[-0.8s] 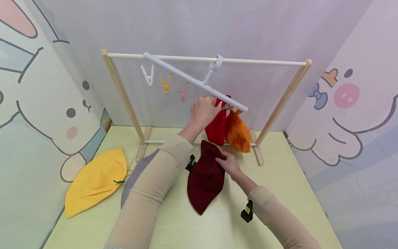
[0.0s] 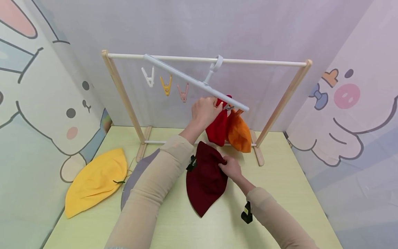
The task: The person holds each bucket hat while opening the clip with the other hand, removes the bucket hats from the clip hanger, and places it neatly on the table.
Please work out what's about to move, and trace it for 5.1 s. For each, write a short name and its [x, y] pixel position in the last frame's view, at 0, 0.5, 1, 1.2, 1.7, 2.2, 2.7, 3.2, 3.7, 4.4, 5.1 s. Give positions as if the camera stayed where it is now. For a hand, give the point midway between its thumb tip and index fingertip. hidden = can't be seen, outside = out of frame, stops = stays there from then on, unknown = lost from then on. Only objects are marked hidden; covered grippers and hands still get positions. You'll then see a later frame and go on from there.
maroon bucket hat: [206, 180] [203, 181] [197, 182] stops
right hand: [221, 166] [219, 169] [215, 171] [212, 171] [212, 169] [214, 168] [213, 170] [212, 168] [212, 165] [217, 154] [223, 143]

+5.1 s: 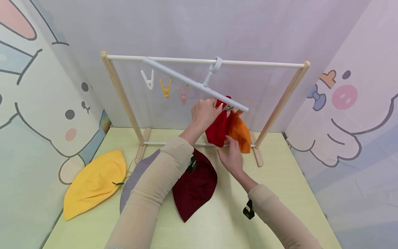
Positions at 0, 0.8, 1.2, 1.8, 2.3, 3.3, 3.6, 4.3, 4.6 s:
bright red bucket hat: [218, 128] [218, 127] [218, 127] [219, 127] [221, 127] [221, 131] [222, 133] [223, 140] [223, 143]
right hand: [223, 144] [223, 134] [223, 132] [226, 130] [228, 131] [229, 131] [231, 132] [234, 138] [234, 140]

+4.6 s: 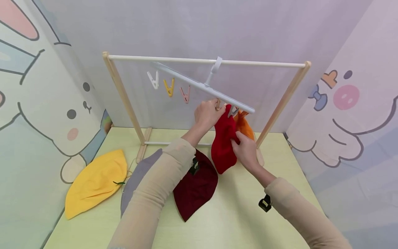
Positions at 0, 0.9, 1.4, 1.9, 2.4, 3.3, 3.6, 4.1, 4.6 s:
bright red bucket hat: [224, 143] [224, 149] [223, 150] [223, 151] [223, 152] [222, 159] stops
left hand: [221, 108] [220, 107] [219, 106] [218, 108] [224, 112] [232, 118] stops
right hand: [234, 140] [233, 142] [232, 143] [231, 143] [231, 143] [230, 146] stops

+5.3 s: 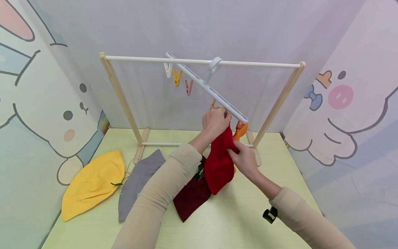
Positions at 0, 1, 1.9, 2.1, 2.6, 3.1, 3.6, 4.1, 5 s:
bright red bucket hat: [220, 163] [226, 163] [227, 164] [228, 163] [230, 165] [231, 168] [231, 171] [233, 175] [235, 180]
pale blue clip hanger: [205, 85] [203, 88] [199, 89] stops
right hand: [230, 149] [236, 156] [241, 159] [243, 159] [248, 160] [251, 164] [250, 165] [254, 170] [254, 174]

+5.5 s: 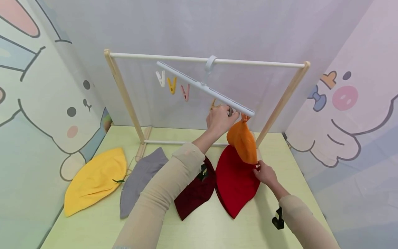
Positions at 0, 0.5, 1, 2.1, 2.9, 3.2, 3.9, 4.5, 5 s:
orange bucket hat: [243, 141] [243, 141] [243, 141] [243, 141] [244, 140] [244, 140] [244, 138] [249, 137] [249, 138]
right hand: [257, 169] [259, 162] [264, 153] [259, 151] [251, 149] [253, 148] [260, 141] [263, 135] [263, 135]

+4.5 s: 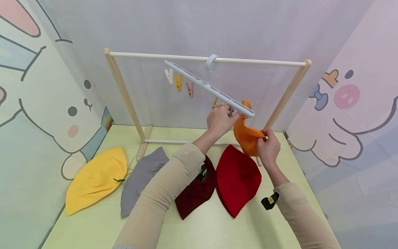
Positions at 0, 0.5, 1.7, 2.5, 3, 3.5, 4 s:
orange bucket hat: [249, 136] [249, 138] [251, 146] [245, 154] [242, 156] [239, 158] [237, 158]
left hand: [237, 115] [237, 115] [232, 116] [230, 119] [232, 123] [237, 124] [239, 125]
right hand: [264, 134] [264, 134] [265, 139] [260, 148] [256, 152] [252, 155] [247, 158]

